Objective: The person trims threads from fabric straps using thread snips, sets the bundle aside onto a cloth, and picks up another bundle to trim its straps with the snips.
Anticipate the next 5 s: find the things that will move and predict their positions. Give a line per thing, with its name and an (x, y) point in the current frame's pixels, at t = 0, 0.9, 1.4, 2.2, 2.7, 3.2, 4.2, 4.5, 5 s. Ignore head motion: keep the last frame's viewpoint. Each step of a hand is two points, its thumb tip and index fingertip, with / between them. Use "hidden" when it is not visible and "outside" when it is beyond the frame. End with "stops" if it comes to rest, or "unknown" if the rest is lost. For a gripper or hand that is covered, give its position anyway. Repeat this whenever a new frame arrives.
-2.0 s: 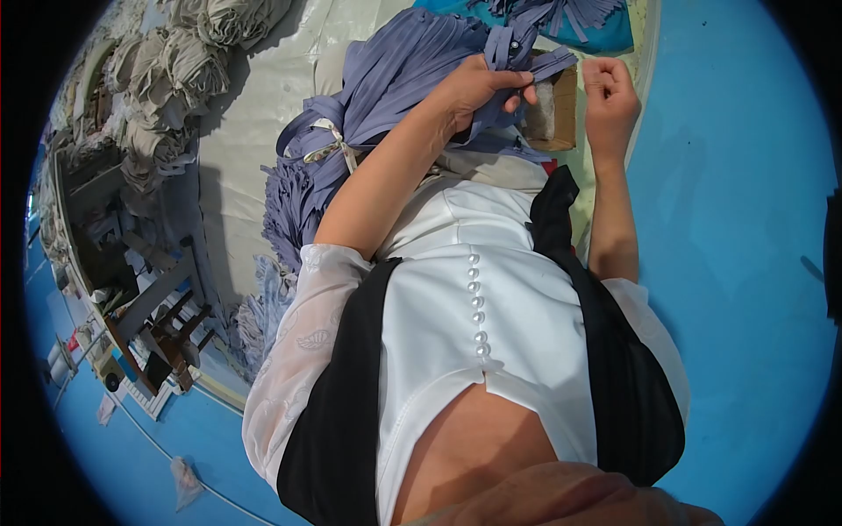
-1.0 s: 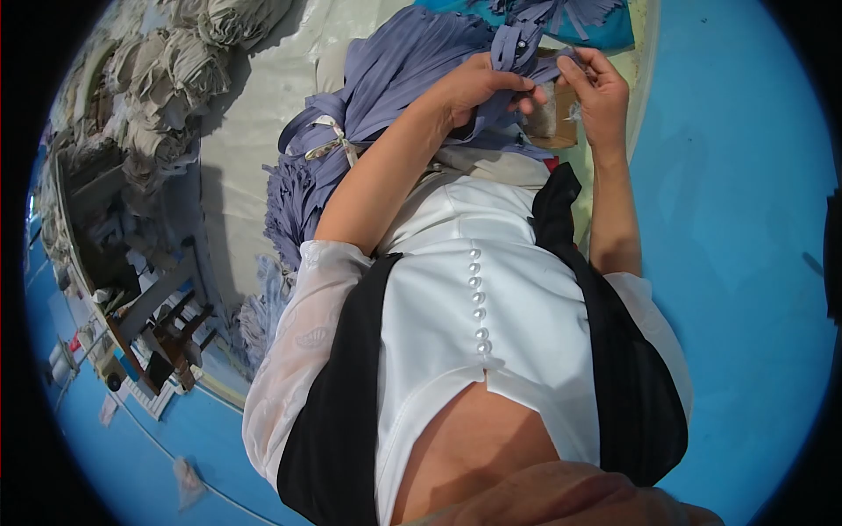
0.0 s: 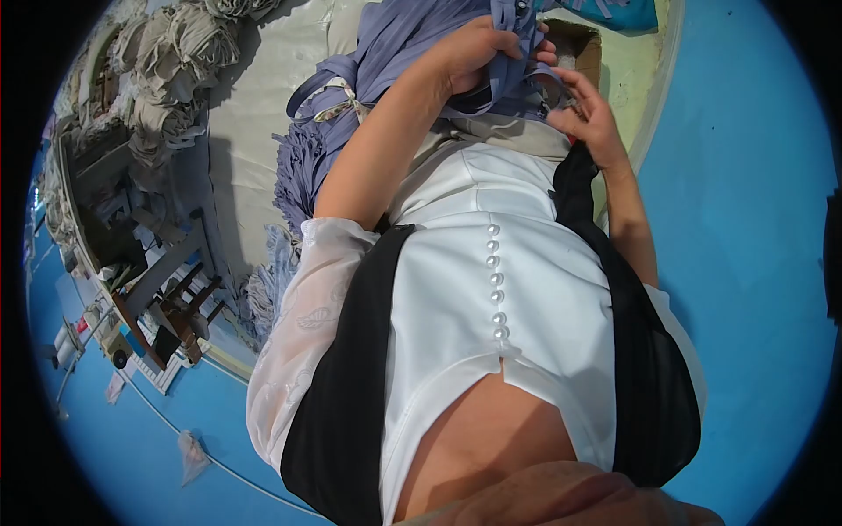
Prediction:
black thread snips: (568, 95) (647, 62) (591, 33) (596, 29) (604, 29) (587, 18) (614, 50) (629, 47) (613, 52)
left hand: (519, 56)/(546, 35) (516, 64)/(534, 13) (527, 31)/outside (522, 27)/outside (529, 41)/(520, 5) (522, 52)/(529, 10) (543, 56)/(539, 5) (537, 37)/(536, 10) (535, 36)/(528, 6)
right hand: (552, 110)/(550, 72) (616, 48)/(618, 39) (576, 34)/(572, 34) (583, 30)/(584, 26) (567, 10)/(592, 13) (561, 15)/(572, 12) (582, 38)/(584, 32) (602, 40)/(602, 33) (605, 51)/(608, 44)

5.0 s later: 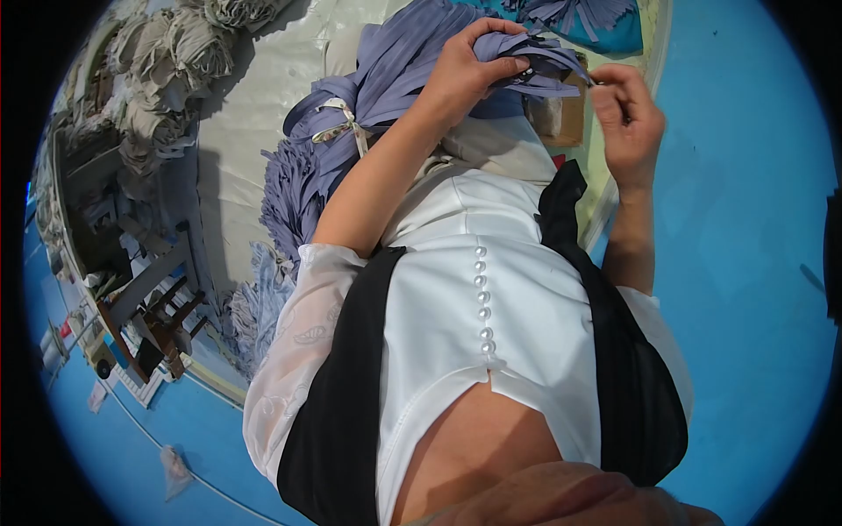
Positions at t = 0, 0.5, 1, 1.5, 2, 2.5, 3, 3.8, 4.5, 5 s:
black thread snips: (601, 84) (594, 99) (591, 101) (569, 87) (584, 69) (588, 75) (574, 66) (600, 88) (593, 91) (608, 72)
right hand: (594, 84)/(597, 77) (566, 90)/(583, 92) (565, 90)/(579, 89) (545, 88)/(549, 75) (575, 71)/(566, 77) (585, 75)/(572, 80) (550, 76)/(552, 77) (585, 87)/(594, 78) (567, 87)/(583, 81) (593, 82)/(592, 66)

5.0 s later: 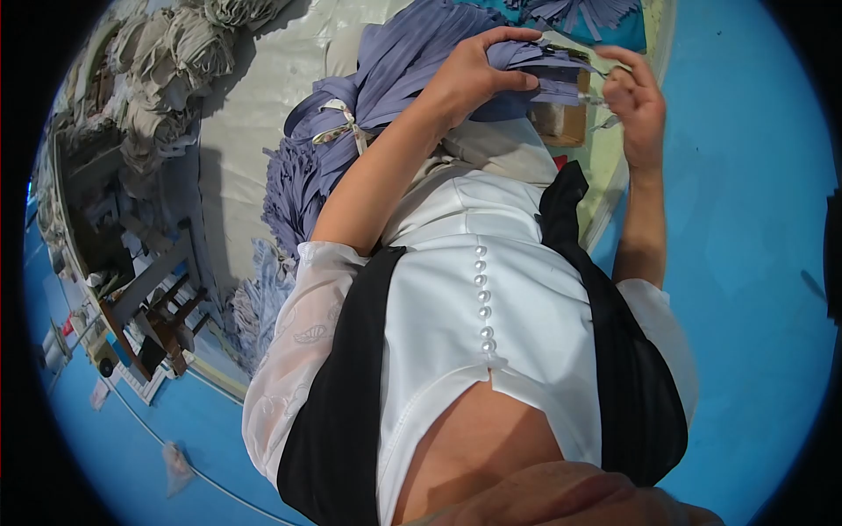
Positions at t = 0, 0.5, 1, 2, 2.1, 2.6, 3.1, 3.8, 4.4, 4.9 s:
black thread snips: (612, 76) (639, 72) (616, 99) (618, 61) (626, 62) (618, 51) (619, 55) (620, 56) (607, 60) (601, 76)
left hand: (538, 86)/(541, 41) (531, 73)/(529, 26) (534, 75)/(526, 21) (532, 79)/(514, 22) (529, 76)/(512, 20) (540, 85)/(539, 51) (510, 55)/(536, 44) (538, 108)/(527, 36) (522, 79)/(530, 49) (530, 82)/(537, 64)
right hand: (596, 86)/(596, 70) (623, 69)/(614, 68) (608, 98)/(606, 96) (594, 59)/(587, 58) (605, 58)/(602, 59) (594, 53)/(592, 42) (601, 63)/(596, 50) (602, 62)/(597, 48) (598, 64)/(585, 69) (579, 66)/(598, 66)

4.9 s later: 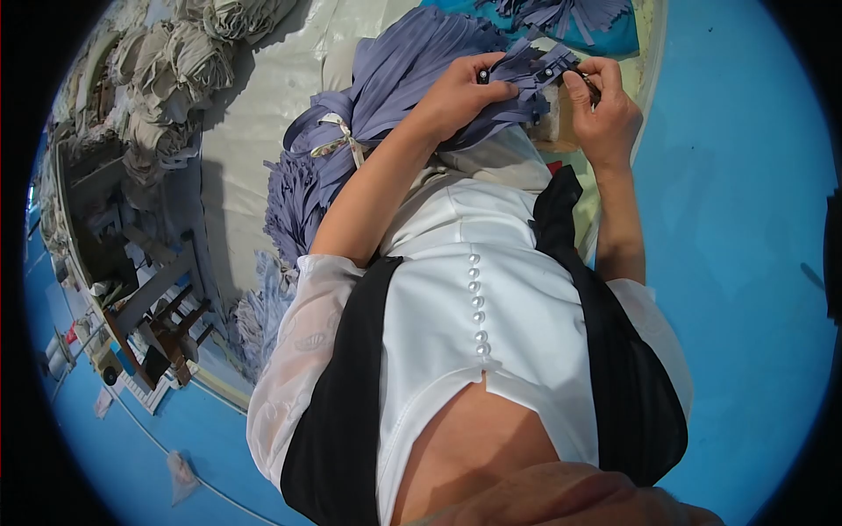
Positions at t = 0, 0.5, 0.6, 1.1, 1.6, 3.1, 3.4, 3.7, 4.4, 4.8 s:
black thread snips: (587, 82) (579, 73) (561, 65) (558, 107) (576, 68) (563, 86) (580, 81) (594, 94) (586, 110) (559, 123)
left hand: (518, 91)/(525, 72) (517, 96)/(527, 76) (515, 93)/(526, 72) (498, 67)/(514, 62) (520, 87)/(518, 76) (520, 97)/(517, 73) (517, 105)/(521, 83) (512, 130)/(526, 118) (507, 160)/(520, 155) (478, 155)/(491, 146)
right hand: (565, 72)/(584, 71) (555, 63)/(561, 61) (540, 61)/(542, 59) (530, 97)/(521, 97) (559, 62)/(557, 58) (544, 76)/(562, 75) (553, 74)/(559, 75) (577, 102)/(576, 102) (574, 103)/(572, 98) (548, 122)/(542, 114)

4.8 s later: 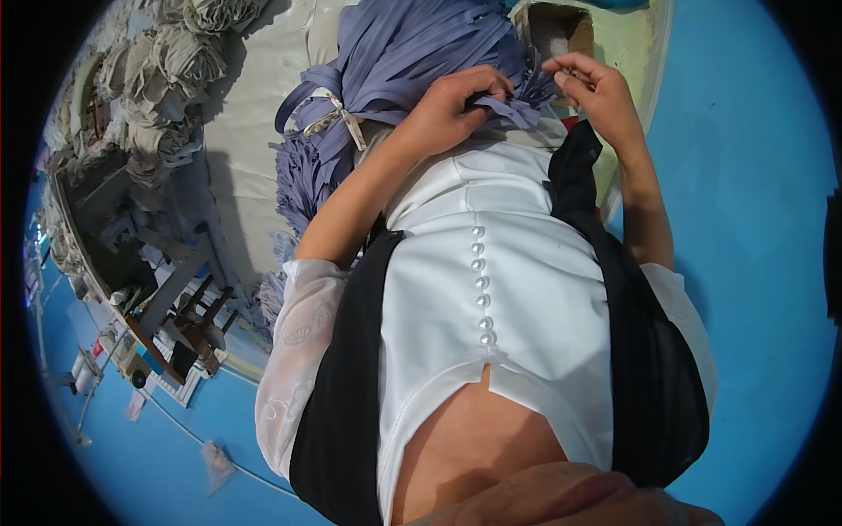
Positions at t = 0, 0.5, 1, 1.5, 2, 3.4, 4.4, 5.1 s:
tied bundle of purple fabric straps: (387, 62) (388, 65) (391, 67) (389, 66) (391, 69) (377, 67) (375, 74) (364, 95)
black thread snips: (571, 75) (585, 71) (581, 81) (605, 63) (584, 116) (587, 114) (596, 103) (582, 67)
left hand: (483, 115)/(497, 104) (470, 132)/(492, 120) (462, 137)/(487, 131) (448, 145)/(471, 135) (467, 152)/(483, 131) (541, 83)/(534, 88) (462, 107)/(466, 91) (395, 201)/(372, 193)
right hand: (558, 75)/(551, 66) (569, 74)/(560, 68) (560, 83)/(556, 82) (589, 68)/(583, 72) (563, 106)/(571, 106) (562, 115)/(573, 104) (580, 92)/(575, 96) (564, 62)/(563, 61)

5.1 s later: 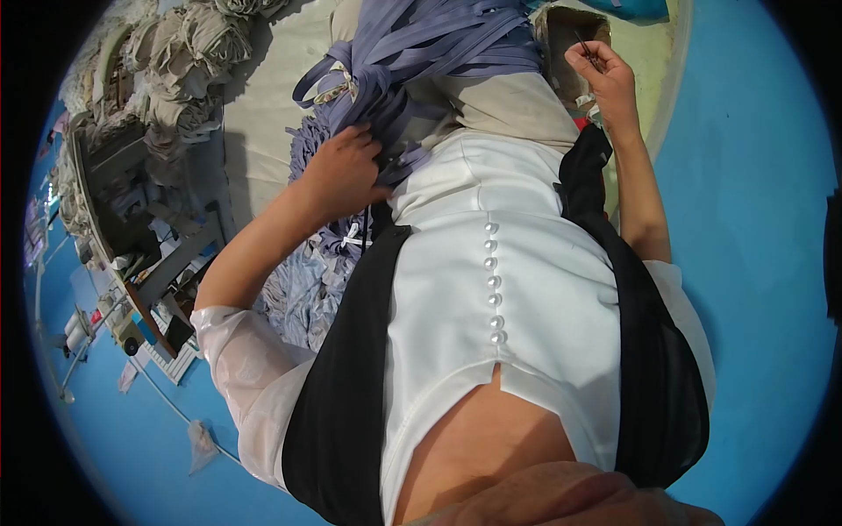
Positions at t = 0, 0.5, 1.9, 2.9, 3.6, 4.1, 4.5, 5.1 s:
tied bundle of purple fabric straps: (375, 72) (388, 52) (406, 34) stops
black thread snips: (592, 58) (595, 50) (646, 31) (615, 17) (631, 25) (663, 15) (660, 6) (637, 48)
left hand: (395, 178)/(374, 169) (499, 71)/(509, 51) (601, 25)/(591, 15) (609, 38)/(604, 23) (594, 30)/(593, 17) (610, 14)/(596, 16) stops
right hand: (573, 51)/(573, 52) (581, 50)/(579, 51) (636, 26)/(635, 23) (601, 11)/(618, 12) (636, 11)/(626, 22) (648, 11)/(649, 8) (641, 1)/outside (637, 39)/(627, 21)

